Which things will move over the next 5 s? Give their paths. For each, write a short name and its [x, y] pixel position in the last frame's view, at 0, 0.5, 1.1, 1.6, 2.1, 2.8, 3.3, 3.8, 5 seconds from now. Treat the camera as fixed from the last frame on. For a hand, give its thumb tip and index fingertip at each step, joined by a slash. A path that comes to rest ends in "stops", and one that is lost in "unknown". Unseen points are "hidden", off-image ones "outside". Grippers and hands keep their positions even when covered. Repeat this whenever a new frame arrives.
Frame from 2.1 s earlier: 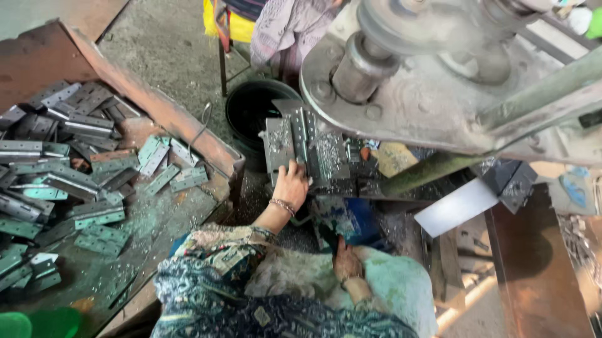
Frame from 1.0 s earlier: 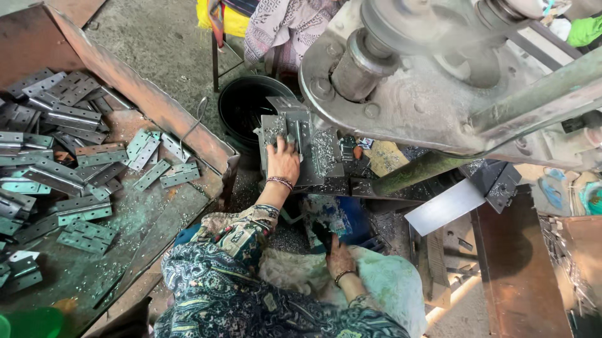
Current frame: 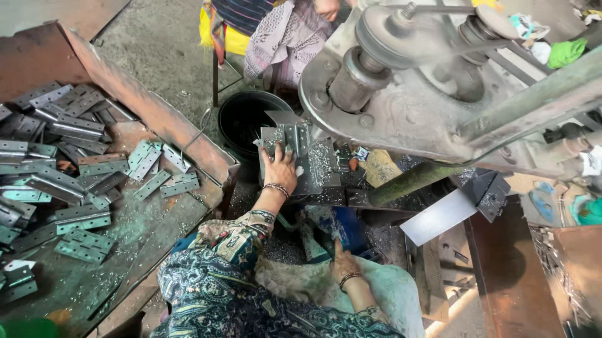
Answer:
black-gripped machine lever: [325, 240] [328, 236] [324, 230] [310, 210] [329, 238] [327, 242] [321, 247] [323, 244] [320, 248]
steel hinge: [297, 140] [307, 178] [302, 181] [306, 174] [298, 167] [298, 163] [298, 166] [299, 154] [296, 146]
left hand: [297, 165]/[295, 148] [295, 206]/[299, 189] [293, 183]/[298, 170] [282, 174]/[288, 154] [300, 195]/[293, 187] [302, 189]/[294, 183] [306, 190]/[297, 184] [299, 177]/[294, 171] [295, 172]/[292, 168]
right hand: [327, 258]/[336, 227] [335, 256]/[340, 230] [323, 215]/[334, 190] [305, 197]/[303, 184] [332, 253]/[337, 229] [330, 259]/[340, 232] [322, 259]/[331, 235] [327, 262]/[337, 240] [322, 262]/[331, 237]

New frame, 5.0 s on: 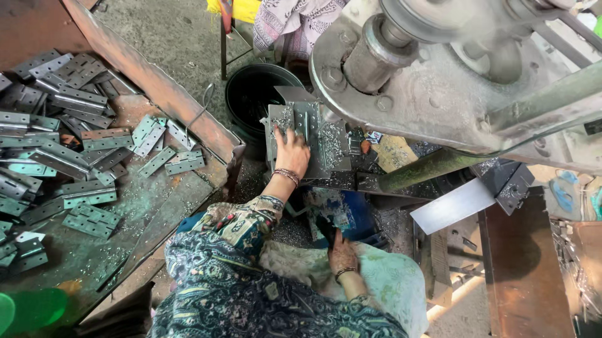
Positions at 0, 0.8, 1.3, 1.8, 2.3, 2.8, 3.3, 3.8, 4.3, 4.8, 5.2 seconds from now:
black-gripped machine lever: [326, 230] [327, 227] [346, 215] [350, 219] [344, 217] [336, 214] [336, 213] [333, 217] [333, 220] [329, 225] [329, 225]
steel hinge: [307, 125] [307, 118] [305, 120] [305, 120] [305, 120] [305, 120] [305, 120] [305, 120] [305, 120] [305, 113] [303, 105]
steel hinge: [184, 161] [184, 161] [184, 161] [201, 155] [208, 166] [177, 130] [312, 151] [317, 159] [307, 149] [305, 143] [305, 138]
left hand: [305, 152]/[301, 147] [308, 154]/[304, 139] [209, 119]/[195, 102] [190, 151]/[189, 150] [201, 161]/[193, 152] [190, 135]/[173, 123] [313, 186]/[316, 163] [318, 189]/[317, 171] [317, 178]/[310, 169] [313, 172]/[307, 164] [306, 170]/[303, 159]
right hand: [329, 244]/[338, 219] [327, 243]/[338, 219] [350, 232]/[358, 208] [357, 237]/[362, 212] [352, 237]/[357, 212] [344, 233]/[351, 209] [339, 232]/[346, 209] [340, 237]/[348, 211] [342, 241]/[348, 215] [334, 244]/[342, 218] [332, 244]/[342, 216]

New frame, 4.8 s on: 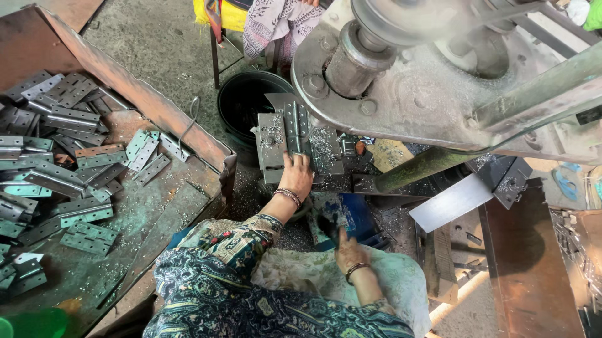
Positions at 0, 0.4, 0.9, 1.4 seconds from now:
steel hinge: [295, 119] [293, 111] [291, 104] [292, 103]
steel hinge: [299, 147] [299, 143] [300, 135] [301, 133]
left hand: [309, 176]/[302, 168] [302, 175]/[299, 164] [297, 167]/[294, 159] [302, 165]/[298, 156]

